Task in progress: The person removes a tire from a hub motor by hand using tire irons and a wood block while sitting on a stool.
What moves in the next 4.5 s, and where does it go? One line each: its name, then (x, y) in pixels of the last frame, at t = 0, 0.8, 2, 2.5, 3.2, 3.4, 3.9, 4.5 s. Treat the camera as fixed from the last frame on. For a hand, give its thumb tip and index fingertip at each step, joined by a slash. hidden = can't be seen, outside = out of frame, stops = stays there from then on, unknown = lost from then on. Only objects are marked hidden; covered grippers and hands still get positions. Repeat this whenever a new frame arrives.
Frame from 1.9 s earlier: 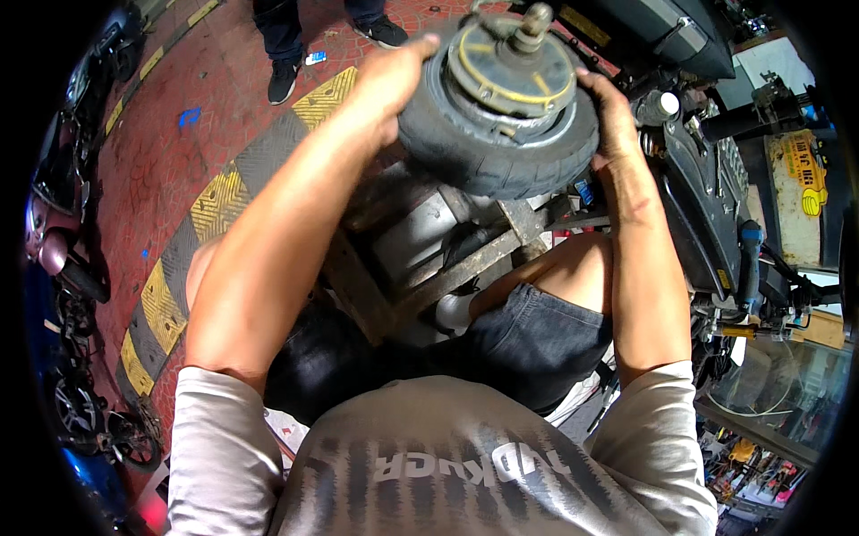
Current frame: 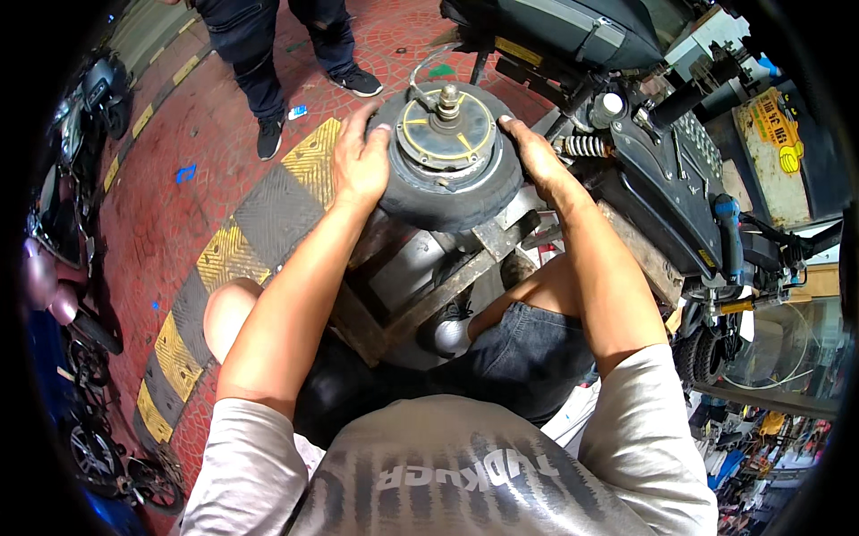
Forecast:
hub motor wheel with black tire: (444, 154) (466, 140) (456, 125) (459, 129) (438, 136) (422, 135) (419, 136) (423, 141)
left hand: (381, 122)/(377, 110) (386, 158)/(418, 152) (426, 175)/(473, 170) (423, 176)/(472, 173) (406, 184)/(463, 194) (407, 217)/(428, 232) (364, 308)/(364, 291) (383, 317)/(385, 295)
right hand: (505, 117)/(495, 127) (516, 86)/(510, 86) (406, 45)/(480, 46) (419, 49)/(459, 42) (397, 55)/(412, 57) (386, 56)/(406, 56) (388, 56)/(408, 54) (403, 57)/(415, 58)

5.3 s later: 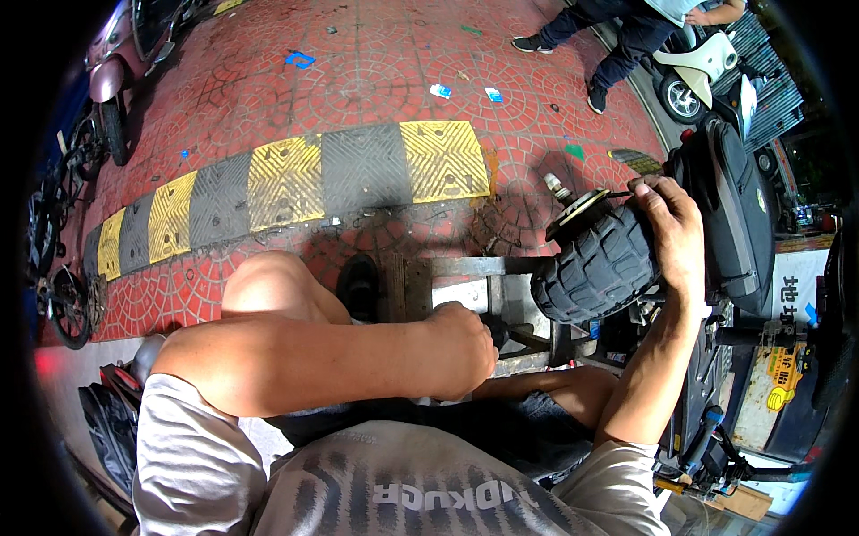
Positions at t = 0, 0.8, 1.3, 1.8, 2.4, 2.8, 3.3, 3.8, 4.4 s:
hub motor wheel with black tire: (597, 259) (588, 250) (583, 263) (586, 251) (599, 262) (620, 286) (602, 295) stops
left hand: (453, 373)/(464, 354) (448, 374)/(457, 350) (532, 264)/(514, 214) (572, 254)/(572, 166) (587, 283)/(607, 199) (608, 318)/(628, 229) (616, 210)/(606, 196) (589, 195)/(563, 188) (602, 207)/(579, 217)
right hand: (641, 191)/(639, 189) (624, 170)/(632, 188) (610, 184)/(623, 187) (583, 190)/(599, 183) (613, 236)/(624, 207) (635, 270)/(646, 238) (655, 275)/(658, 254) (675, 287)/(664, 260) (684, 284)/(668, 261)

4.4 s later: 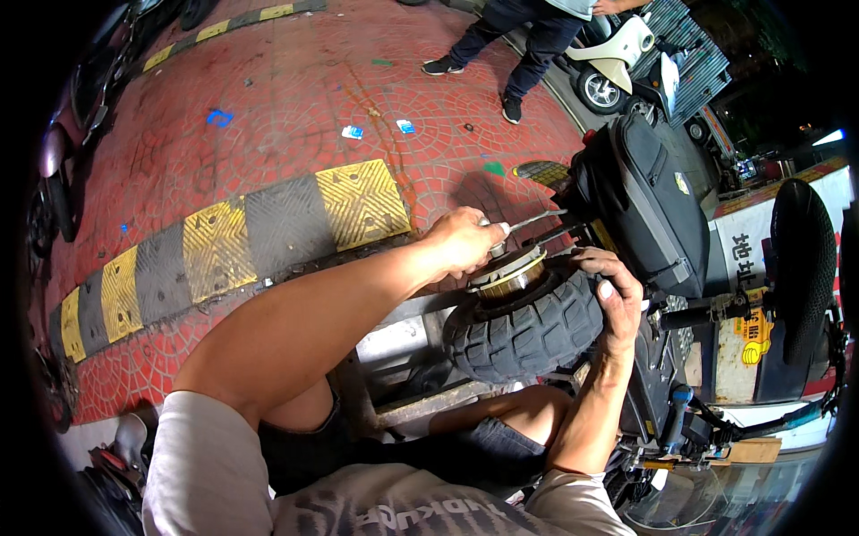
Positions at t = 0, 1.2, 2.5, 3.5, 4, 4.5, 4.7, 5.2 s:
hub motor wheel with black tire: (523, 319) (536, 336) (455, 311) (453, 301) (456, 298) (456, 289) (472, 291) (484, 288)
left hand: (509, 228)/(489, 242) (521, 241)/(514, 272) (488, 197)/(437, 236) (511, 239)/(448, 206) (499, 272)/(451, 234) (487, 262)/(445, 231) (503, 274)/(468, 232) (514, 268)/(498, 231)
right hand: (601, 289)/(583, 268) (602, 306)/(592, 299) (501, 314)/(474, 331) (500, 314)/(468, 329) (502, 304)/(482, 317) (491, 297)/(501, 301) (505, 299)/(528, 296) (524, 281)/(530, 286)

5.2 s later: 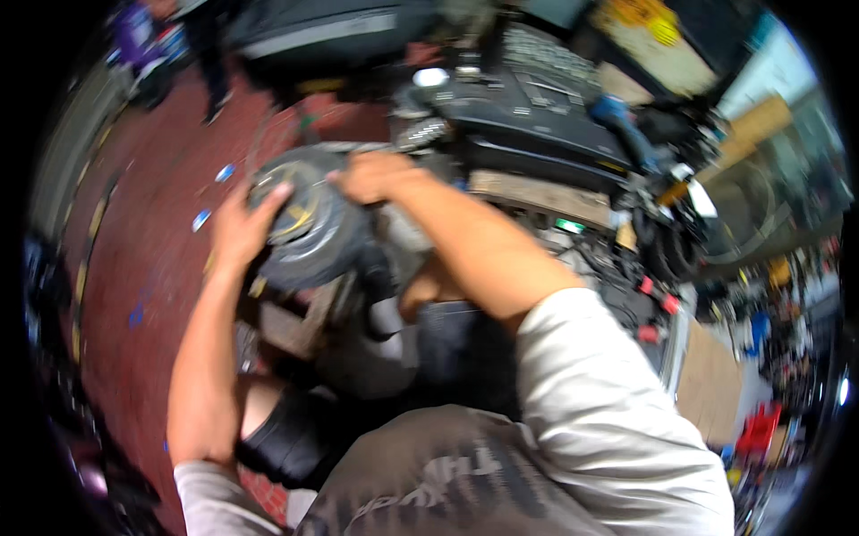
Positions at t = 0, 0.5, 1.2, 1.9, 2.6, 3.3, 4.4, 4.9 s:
hub motor wheel with black tire: (306, 217) (286, 209) (282, 237) (262, 271) (317, 228) (343, 217) (341, 224) (339, 226)
light wooden plank: hidden (641, 234) (641, 234) (622, 224) (634, 241) (648, 258) (490, 265) (462, 315)
left hand: (286, 186)/(270, 175) (228, 201)/(230, 210) (230, 251)/(236, 259) (233, 318)/(234, 326) (280, 264)/(282, 288) (349, 182)/(281, 163) (335, 171)/(301, 168) (333, 168)/(306, 172)
right hand: (330, 177)/(358, 171) (588, 170)/(583, 175) (622, 296)/(623, 300) (615, 247)/(628, 251) (619, 270)/(620, 272) (669, 268)/(649, 267) (634, 253)/(629, 229) (602, 272)/(597, 238)

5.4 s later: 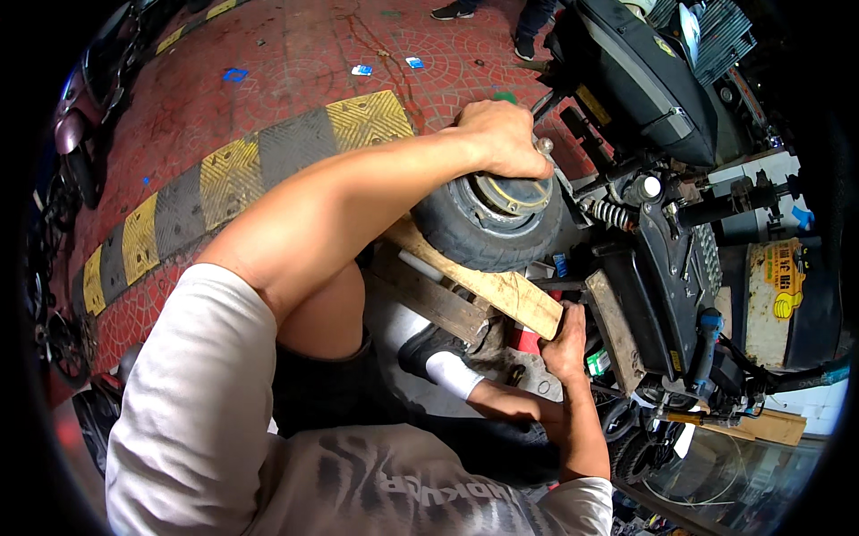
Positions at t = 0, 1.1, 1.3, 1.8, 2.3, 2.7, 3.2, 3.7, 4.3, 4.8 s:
hub motor wheel with black tire: (493, 208) (460, 162) (460, 163) (472, 175) (476, 185) (476, 182) (483, 183) (478, 177) stops
light wooden plank: (476, 275) (454, 251) (479, 248) (488, 246) (483, 252) (490, 247) (490, 249) (497, 244) (474, 249) (486, 244)
left hand: (542, 171)/(512, 134) (494, 97)/(488, 92) (497, 102)/(489, 94) (509, 126)/(501, 109) (516, 142)/(508, 115) (513, 143)/(501, 122) (526, 150)/(506, 117) (483, 200)/(473, 190) (433, 271)/(404, 270) (445, 247)/(408, 248)
right hand: (549, 334)/(560, 306) (500, 320)/(539, 298) (509, 311)/(551, 291) (513, 299)/(552, 278) (499, 291)/(541, 266) (501, 283)/(543, 256) (499, 283)/(541, 259) (503, 277)/(545, 258) (473, 285)/(515, 274) (482, 281)/(524, 269)

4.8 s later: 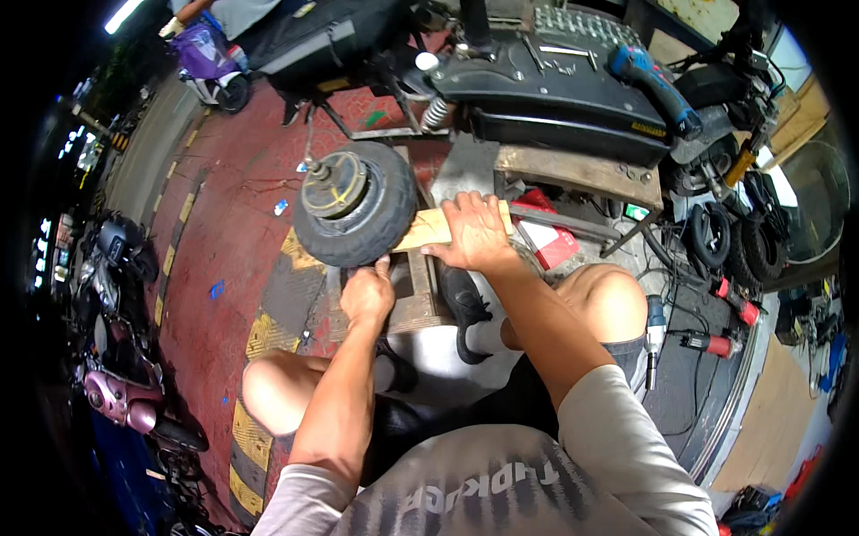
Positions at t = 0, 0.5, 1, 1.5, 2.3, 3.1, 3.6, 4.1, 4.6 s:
hub motor wheel with black tire: (353, 202) (353, 202) (365, 205) (366, 213) (376, 225) (379, 236) (388, 248) stops
light wooden plank: (419, 229) (400, 238) (300, 256) stops
worn wooden stool frame: (392, 288) (373, 298) (342, 285) stops
left hand: (384, 262)/(373, 286) (385, 263)/(373, 277) (313, 189)/(320, 204) (333, 195)/(334, 214) (338, 203)/(348, 221) (324, 227)/(339, 243) (329, 234)/(343, 259) stops
right hand: (425, 257)/(450, 216) (414, 199)/(442, 168) (360, 153)/(389, 162) (378, 166)/(400, 176) (370, 175)/(404, 200) (396, 186)/(411, 189) (411, 202)/(439, 201) (421, 207)/(441, 218) (412, 202)/(430, 215)

